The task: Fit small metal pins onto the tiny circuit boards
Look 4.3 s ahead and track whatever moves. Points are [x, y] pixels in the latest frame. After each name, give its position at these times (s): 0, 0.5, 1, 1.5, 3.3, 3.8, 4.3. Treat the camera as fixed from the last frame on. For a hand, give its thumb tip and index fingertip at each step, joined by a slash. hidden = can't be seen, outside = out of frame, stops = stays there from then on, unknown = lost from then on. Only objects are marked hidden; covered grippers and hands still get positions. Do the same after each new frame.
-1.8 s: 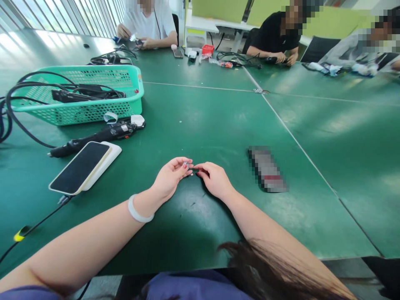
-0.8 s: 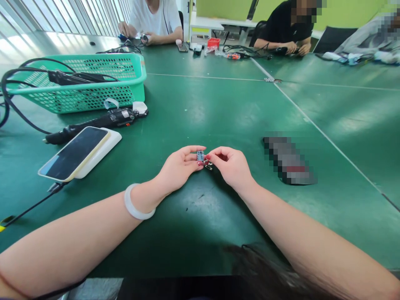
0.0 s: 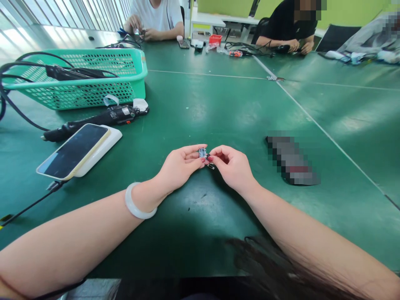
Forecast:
left hand: [208, 160]/[208, 147] [209, 162]/[210, 148] [209, 164]/[210, 150] [208, 159]/[207, 148] [76, 169]/[36, 135] [74, 179]/[40, 146] [76, 169]/[27, 132]

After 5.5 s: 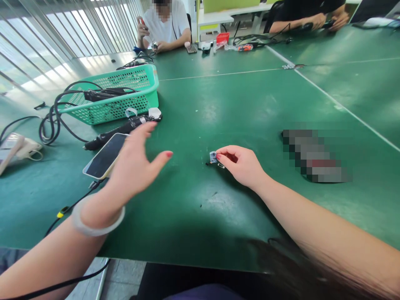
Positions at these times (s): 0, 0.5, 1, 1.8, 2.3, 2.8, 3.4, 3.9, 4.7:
tiny blue circuit board: [213, 157] [209, 160] [202, 157] [206, 161] [201, 153] [205, 159] [200, 154] [202, 156] [208, 163]
small copper metal pin: [212, 162] [212, 162] [212, 162] [212, 162] [212, 162] [212, 152] hidden hidden [219, 152]
left hand: [168, 153]/[155, 124] [214, 166]/[215, 155] [206, 159]/[206, 151] [211, 165]/[207, 159] [204, 156]/[201, 154] [206, 160]/[204, 158] [200, 154]/[199, 152] [203, 156]/[201, 155] [207, 162]/[207, 160]
right hand: [217, 156]/[213, 158] [214, 159]/[210, 162] [225, 156]/[223, 156] [214, 161]/[212, 164] [218, 157]/[214, 156] [215, 158]/[213, 162] [214, 152]/[210, 140] [225, 149]/[217, 155] [223, 150]/[219, 156]

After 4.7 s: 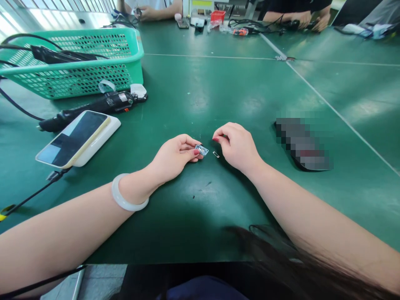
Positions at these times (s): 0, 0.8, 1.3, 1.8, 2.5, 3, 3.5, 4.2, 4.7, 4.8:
tiny blue circuit board: [202, 150] [205, 154] [194, 138] [195, 140] [201, 146] stops
small copper metal pin: [214, 139] [207, 151] hidden hidden hidden hidden hidden hidden hidden hidden
left hand: [201, 149]/[201, 147] [205, 152]/[205, 153] [194, 139]/[191, 139] [197, 143]/[194, 134] [207, 150]/[201, 144] stops
right hand: [218, 137]/[214, 144] [209, 147]/[206, 156] [206, 150]/[202, 148] [213, 141]/[204, 145] [207, 145]/[204, 147] [207, 146]/[201, 143] [208, 146]/[199, 145] [208, 145]/[199, 142] [208, 146]/[203, 139] [214, 142]/[209, 138]

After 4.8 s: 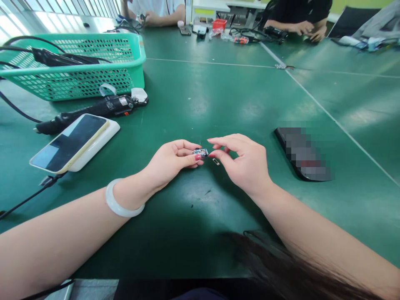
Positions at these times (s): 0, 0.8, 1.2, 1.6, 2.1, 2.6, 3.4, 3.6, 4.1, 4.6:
small rectangular metal clip: [216, 162] [215, 158] [215, 157] [216, 156] [210, 156] [204, 159] hidden hidden hidden hidden
left hand: [204, 156]/[201, 150] [202, 161]/[200, 152] [202, 160]/[200, 152] [202, 161]/[200, 152] [206, 165]/[203, 156] [205, 165]/[203, 157] [201, 161]/[200, 152] stops
right hand: [214, 149]/[208, 145] [214, 153]/[210, 154] [220, 154]/[212, 156] [224, 153]/[220, 158] [220, 149]/[214, 156] [213, 152]/[207, 160] [210, 167]/[210, 172] [210, 160]/[212, 165] stops

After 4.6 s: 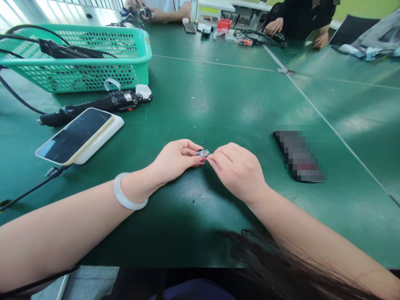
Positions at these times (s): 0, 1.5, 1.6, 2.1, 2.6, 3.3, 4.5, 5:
tiny blue circuit board: [204, 153] [204, 155] [204, 154] [203, 154] [204, 154] [203, 153] hidden [106, 170]
right hand: [213, 156]/[214, 163] [213, 155]/[206, 153] [213, 155]/[206, 153] [213, 155]/[204, 154] [212, 155]/[205, 154] [210, 158]/[205, 148] [204, 158]/[202, 144] [207, 155]/[203, 145]

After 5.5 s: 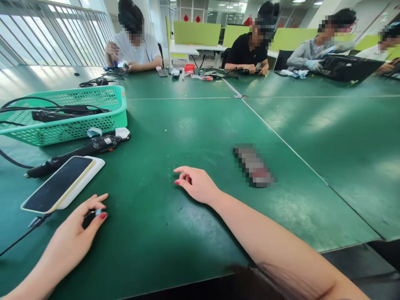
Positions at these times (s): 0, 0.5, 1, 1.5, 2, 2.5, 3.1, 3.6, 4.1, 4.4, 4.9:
tiny blue circuit board: [99, 212] [164, 174] [168, 176] [172, 179] [175, 180] [176, 182] [175, 182] [174, 182] [175, 182] [174, 182] [169, 174]
left hand: [105, 211]/[105, 208] [171, 172]/[170, 174] [171, 173]/[171, 173] [178, 184]/[179, 172] [179, 186]/[181, 172] [179, 187]/[182, 174] [180, 186]/[179, 178] [180, 185]/[179, 178] [179, 186]/[179, 178] [179, 186]/[178, 178] [170, 175]/[170, 167]
right hand: [176, 180]/[173, 174] [191, 173]/[183, 170] [186, 180]/[182, 181] [181, 176]/[180, 175] [179, 180]/[179, 184] [180, 181]/[181, 185] [179, 180]/[178, 184] [178, 181]/[178, 184] [179, 180]/[179, 184] [178, 180]/[178, 184] [185, 174]/[179, 171]

